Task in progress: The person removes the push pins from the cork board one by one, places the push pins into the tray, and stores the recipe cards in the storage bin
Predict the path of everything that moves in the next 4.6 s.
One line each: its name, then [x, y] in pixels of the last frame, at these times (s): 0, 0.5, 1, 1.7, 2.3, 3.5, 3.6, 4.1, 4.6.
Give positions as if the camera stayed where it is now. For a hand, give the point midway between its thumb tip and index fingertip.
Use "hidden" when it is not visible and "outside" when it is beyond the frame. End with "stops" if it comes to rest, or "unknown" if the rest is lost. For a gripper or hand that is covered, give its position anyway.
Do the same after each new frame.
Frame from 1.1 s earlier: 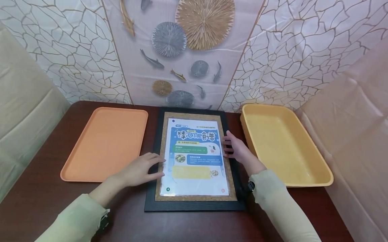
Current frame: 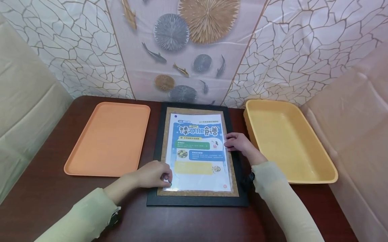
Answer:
left hand: [175, 183] [175, 183] [175, 183] [173, 184] [171, 165] [141, 116] [140, 114] [142, 115] [142, 118]

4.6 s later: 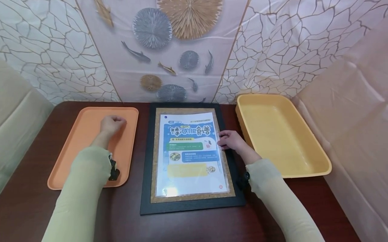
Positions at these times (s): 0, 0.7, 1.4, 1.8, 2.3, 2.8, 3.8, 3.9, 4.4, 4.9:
left hand: [129, 121] [130, 122] [146, 114] [182, 129] [213, 161] [225, 182] [223, 185] [223, 185] [223, 187] [222, 189]

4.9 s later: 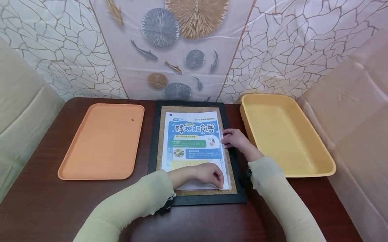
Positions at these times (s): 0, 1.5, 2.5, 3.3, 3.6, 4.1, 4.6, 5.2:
left hand: [225, 186] [168, 137] [134, 126] [135, 128] [135, 128] [135, 128] [137, 122] [167, 110]

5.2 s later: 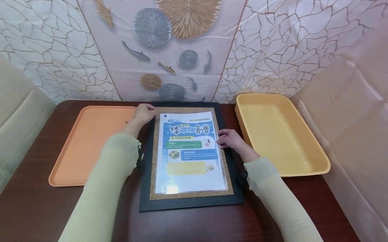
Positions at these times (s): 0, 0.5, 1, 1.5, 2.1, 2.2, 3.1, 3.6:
dark blue push pin: [165, 116] hidden hidden hidden [161, 117] [160, 117] [142, 125] [128, 131]
left hand: [161, 111] [170, 116] [169, 116] [170, 116] [165, 118] [163, 119] [146, 124] [133, 131]

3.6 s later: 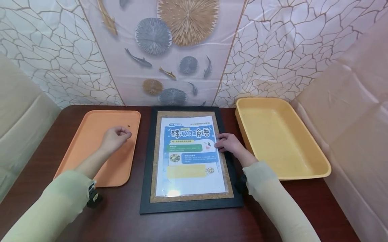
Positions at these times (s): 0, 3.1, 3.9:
blue and white recipe card: [189, 154] [280, 135] [276, 139]
left hand: [135, 134] [119, 146] [124, 147]
right hand: [219, 140] [308, 119] [286, 128]

